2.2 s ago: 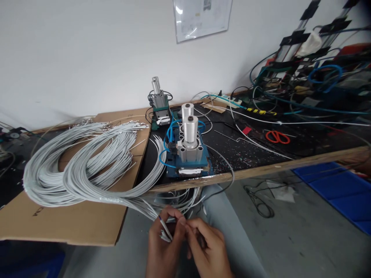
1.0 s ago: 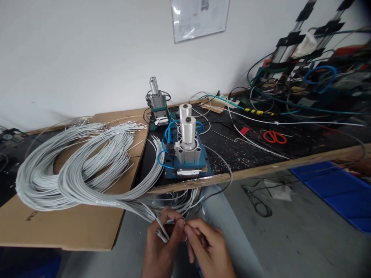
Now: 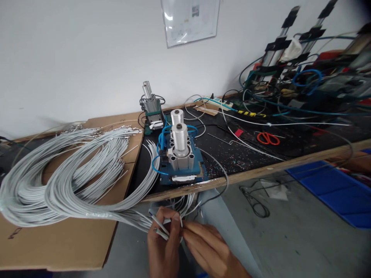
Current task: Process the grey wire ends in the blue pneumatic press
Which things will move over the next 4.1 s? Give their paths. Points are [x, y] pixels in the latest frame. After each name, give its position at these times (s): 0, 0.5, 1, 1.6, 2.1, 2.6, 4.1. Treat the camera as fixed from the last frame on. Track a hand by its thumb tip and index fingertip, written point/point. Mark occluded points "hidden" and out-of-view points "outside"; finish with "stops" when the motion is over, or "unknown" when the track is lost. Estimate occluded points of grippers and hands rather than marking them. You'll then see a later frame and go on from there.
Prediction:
bunch of grey wires: [147, 224] [147, 223] [145, 219] [143, 217] [144, 218] [144, 218] [147, 226]
grey wire: [181, 222] [184, 217] [188, 194] [188, 192] [188, 191] [188, 191] [184, 226]
left hand: [180, 212]/[181, 224] [177, 207]/[179, 215] [173, 203]/[174, 212] [174, 200]/[175, 210] [175, 199]/[176, 210] [175, 200]/[176, 209] [183, 222]/[184, 222]
right hand: [192, 243]/[175, 228] [193, 230]/[177, 219] [193, 198]/[182, 188] [193, 194]/[183, 185] [193, 191]/[183, 183] [193, 190]/[184, 184] [194, 247]/[174, 234]

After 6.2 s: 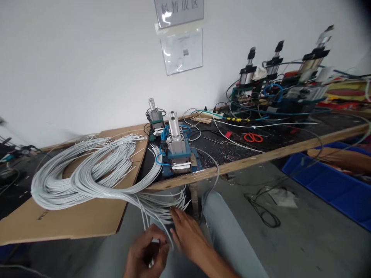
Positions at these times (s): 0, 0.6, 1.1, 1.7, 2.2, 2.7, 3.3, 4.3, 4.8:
bunch of grey wires: [146, 219] [154, 211] [153, 207] [149, 204] [150, 204] [150, 204] [151, 202] [152, 199] [150, 192]
grey wire: [166, 230] [187, 230] [186, 225] [181, 224] [179, 212] [179, 213] [181, 210] [183, 209] [187, 183]
left hand: [169, 238]/[165, 249] [188, 214]/[186, 220] [184, 219]/[187, 222] [181, 218]/[179, 228] [179, 204]/[179, 217] [176, 207]/[177, 219] [180, 200]/[180, 210] [185, 195]/[180, 209] [171, 178]/[172, 179]
right hand: [176, 227]/[169, 209] [191, 223]/[183, 215] [187, 222]/[189, 231] [179, 222]/[181, 235] [179, 211]/[180, 229] [178, 213]/[179, 230] [179, 209]/[179, 227] [183, 211]/[179, 217] [190, 183]/[182, 178]

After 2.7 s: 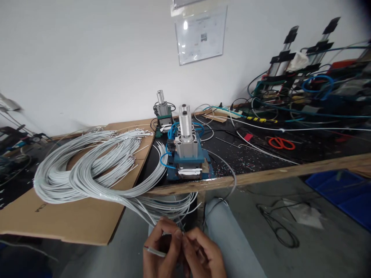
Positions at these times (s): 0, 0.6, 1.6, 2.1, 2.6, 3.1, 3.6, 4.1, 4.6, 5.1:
bunch of grey wires: [147, 219] [148, 216] [149, 213] [148, 203] [149, 195] stops
grey wire: [183, 234] [185, 231] [188, 231] [195, 196] [194, 189] stops
left hand: [179, 228]/[179, 243] [185, 221]/[184, 229] [192, 214]/[184, 229] [175, 188]/[177, 188] [178, 181]/[177, 186] [178, 180]/[177, 187] [179, 180]/[177, 189] [179, 182]/[177, 189] stops
right hand: [182, 236]/[181, 255] [182, 230]/[181, 249] [188, 232]/[181, 236] [199, 196]/[188, 187] [197, 186]/[188, 177] [195, 184]/[186, 173] stops

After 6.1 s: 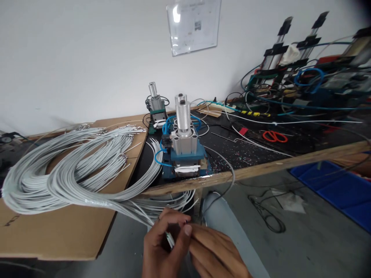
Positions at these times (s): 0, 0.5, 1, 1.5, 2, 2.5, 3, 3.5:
grey wire: [187, 225] [198, 205] hidden hidden hidden hidden hidden hidden
grey wire: hidden [190, 237] [188, 253] [186, 261] [186, 247] [187, 243] [187, 245] [188, 241]
grey wire: hidden hidden [173, 252] [172, 269] [163, 262] [163, 255] [165, 253] [163, 248]
left hand: [191, 223]/[190, 221] [192, 246]/[192, 253] [183, 244]/[183, 254] [180, 255]/[183, 269] [178, 239]/[177, 254] [187, 232]/[184, 250] [194, 233]/[187, 244] [194, 231]/[186, 245]
right hand: [199, 249]/[179, 232] [217, 247]/[205, 239] [196, 251]/[187, 265] [182, 260]/outside [189, 247]/[186, 272] [188, 240]/[187, 269] [187, 241]/[185, 268] [188, 241]/[186, 265]

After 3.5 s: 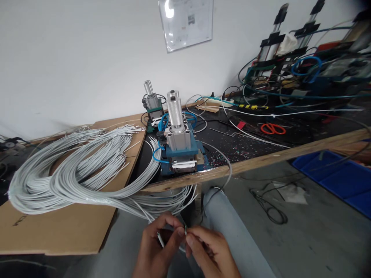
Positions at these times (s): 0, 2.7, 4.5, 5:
grey wire: [185, 232] [189, 178] [188, 199] [186, 217]
grey wire: [161, 240] [155, 199] [174, 208] [171, 229]
left hand: [189, 223]/[183, 237] [170, 180]/[174, 187] [186, 197]/[186, 195] [188, 214]/[186, 218]
right hand: [185, 233]/[184, 256] [192, 176]/[183, 168] [198, 211]/[181, 206] [194, 236]/[177, 228]

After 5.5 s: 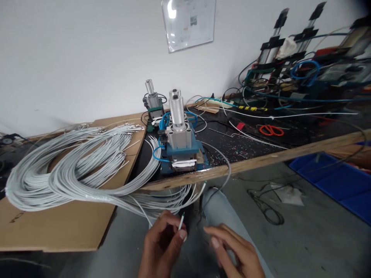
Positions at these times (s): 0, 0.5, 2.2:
grey wire: [181, 223] [173, 246] [179, 234]
left hand: [185, 226]/[183, 233] [170, 245]/[172, 247] [174, 232]/[177, 242]
right hand: [211, 236]/[201, 231] [174, 252]/[173, 267] unknown

